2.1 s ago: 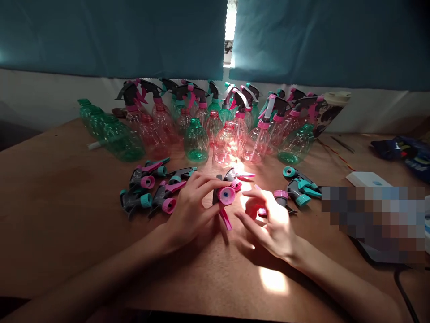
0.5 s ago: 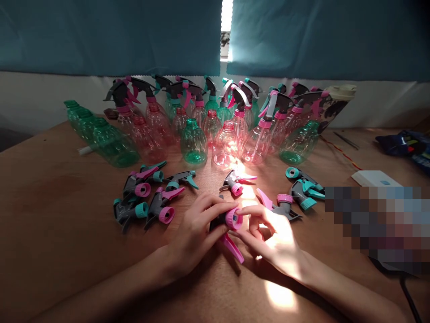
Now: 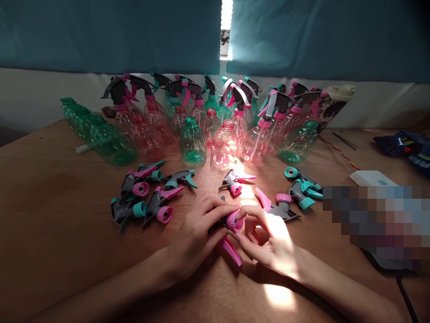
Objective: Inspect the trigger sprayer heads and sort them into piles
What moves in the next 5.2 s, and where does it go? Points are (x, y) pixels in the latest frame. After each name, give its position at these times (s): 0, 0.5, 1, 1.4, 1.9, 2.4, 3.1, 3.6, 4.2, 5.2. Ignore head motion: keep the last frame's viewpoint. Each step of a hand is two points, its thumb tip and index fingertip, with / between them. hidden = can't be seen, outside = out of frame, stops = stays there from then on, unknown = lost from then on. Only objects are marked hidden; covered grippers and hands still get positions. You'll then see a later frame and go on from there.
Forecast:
pink and grey trigger sprayer head: (226, 225) (229, 224) (225, 222) (222, 217) (226, 221) (233, 234) (228, 227) (228, 226) (227, 226) (229, 230)
left hand: (229, 223)/(241, 210) (232, 225)/(244, 211) (229, 222)/(241, 207) (223, 216)/(235, 205) (225, 221)/(238, 208) (236, 233)/(248, 222) (231, 227)/(242, 213) (234, 228)/(242, 214) (234, 226)/(242, 214) (236, 234)/(244, 219)
right hand: (236, 236)/(234, 221) (231, 233)/(236, 230) (242, 222)/(241, 225) (246, 212)/(240, 199) (246, 214)/(252, 221) (244, 221)/(249, 194) (251, 226)/(252, 207) (253, 225)/(249, 215) (250, 228)/(246, 212) (246, 233)/(242, 221)

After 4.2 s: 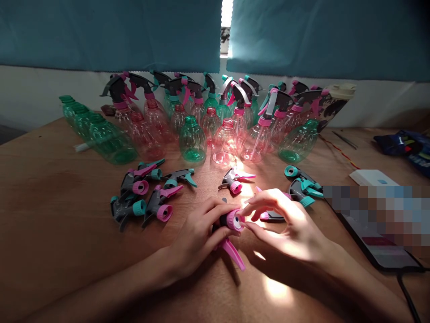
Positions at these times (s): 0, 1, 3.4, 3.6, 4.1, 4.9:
pink and grey trigger sprayer head: (227, 224) (228, 229) (164, 181) stops
pink and grey trigger sprayer head: (232, 179) (232, 179) hidden (239, 185) (229, 197) (223, 198)
teal and grey trigger sprayer head: (301, 177) (301, 177) (301, 177) (301, 177) (288, 175) (256, 181)
teal and grey trigger sprayer head: (298, 190) (298, 190) (298, 190) (298, 190) (296, 193) (292, 200)
right hand: (250, 227)/(246, 210) (246, 231)/(242, 220) (260, 187)/(263, 188) (261, 183)/(264, 180) (277, 171)/(276, 164) (241, 240)/(239, 199)

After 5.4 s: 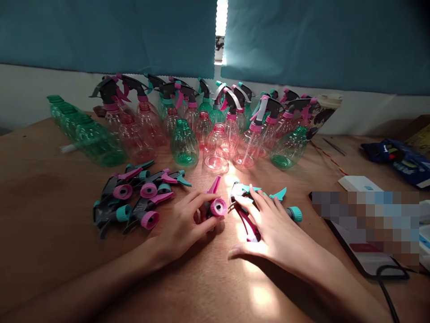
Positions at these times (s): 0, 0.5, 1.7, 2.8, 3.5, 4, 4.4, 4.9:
pink and grey trigger sprayer head: (212, 205) (212, 205) (214, 212) (218, 214) stops
pink and grey trigger sprayer head: (255, 230) (269, 205) (277, 217) stops
teal and grey trigger sprayer head: (239, 190) (262, 179) stops
teal and grey trigger sprayer head: (282, 207) (299, 202) (295, 205) stops
left hand: (219, 216)/(220, 202) (215, 215)/(221, 202) (217, 220)/(226, 207) (225, 228)/(234, 215) (219, 224)/(227, 212) (219, 225)/(228, 213) stops
right hand: (230, 253)/(235, 200) (244, 206)/(261, 182) (220, 231)/(219, 212) (217, 230)/(222, 233) (226, 217)/(230, 213) (222, 222)/(230, 202) (222, 226)/(226, 200) (223, 224)/(228, 206)

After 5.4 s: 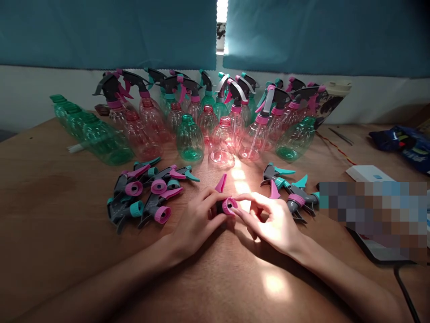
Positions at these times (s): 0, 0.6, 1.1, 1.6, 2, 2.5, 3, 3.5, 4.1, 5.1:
pink and grey trigger sprayer head: (223, 205) (221, 204) (224, 206) (226, 209) (228, 210) (228, 209) (225, 205) (223, 204) (226, 206) (214, 190)
left hand: (226, 213)/(232, 203) (226, 213)/(231, 201) (230, 216)/(236, 208) (231, 217)/(237, 208) (232, 219)/(240, 212) (232, 218)/(240, 208) (229, 216)/(238, 203) (228, 214)/(234, 201) (231, 218)/(240, 204) (220, 199)/(222, 189)
right hand: (236, 211)/(232, 204) (234, 211)/(225, 207) (234, 214)/(230, 210) (235, 216)/(230, 212) (241, 223)/(230, 218) (244, 223)/(235, 223) (242, 211)/(234, 210) (237, 210)/(229, 208) (234, 211)/(235, 215) (241, 216)/(244, 216)

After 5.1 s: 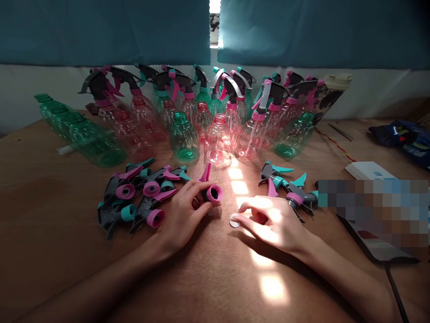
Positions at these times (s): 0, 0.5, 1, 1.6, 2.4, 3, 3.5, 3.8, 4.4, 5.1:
pink and grey trigger sprayer head: (208, 191) (210, 194) (214, 201) (230, 215) (227, 214) stops
left hand: (215, 201)/(217, 191) (212, 204)/(220, 191) (216, 210)/(225, 198) (231, 229)/(241, 218) (228, 226)/(239, 213) (230, 226)/(241, 210) (230, 226)/(242, 215) (229, 224)/(240, 209) stops
right hand: (237, 219)/(239, 219) (238, 227)/(240, 222) (235, 217)/(238, 222) (235, 214)/(249, 234) (246, 225)/(241, 221) (242, 226)/(237, 221) (237, 229)/(232, 223) (243, 222)/(236, 214) (239, 222)/(231, 216) (237, 223)/(231, 216)

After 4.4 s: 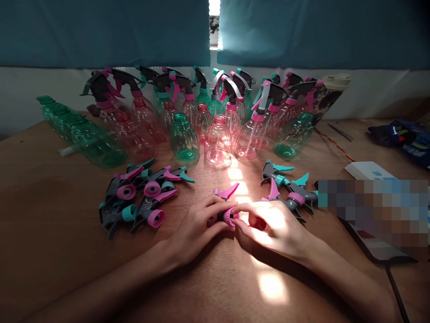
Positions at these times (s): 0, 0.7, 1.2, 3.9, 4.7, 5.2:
pink and grey trigger sprayer head: (225, 212) (227, 211) (225, 210) (140, 197) stops
teal and grey trigger sprayer head: (269, 170) (269, 170) (269, 170) (282, 166) (212, 213) (213, 214)
left hand: (232, 224)/(240, 209) (229, 223)/(238, 209) (229, 222)/(236, 212) (272, 175)/(276, 167) (218, 223)/(226, 205) (219, 226)/(225, 211)
right hand: (239, 221)/(231, 215) (238, 223)/(231, 216) (233, 221)/(226, 215) (301, 159)/(290, 166) (235, 240)/(228, 237) (230, 236)/(222, 223)

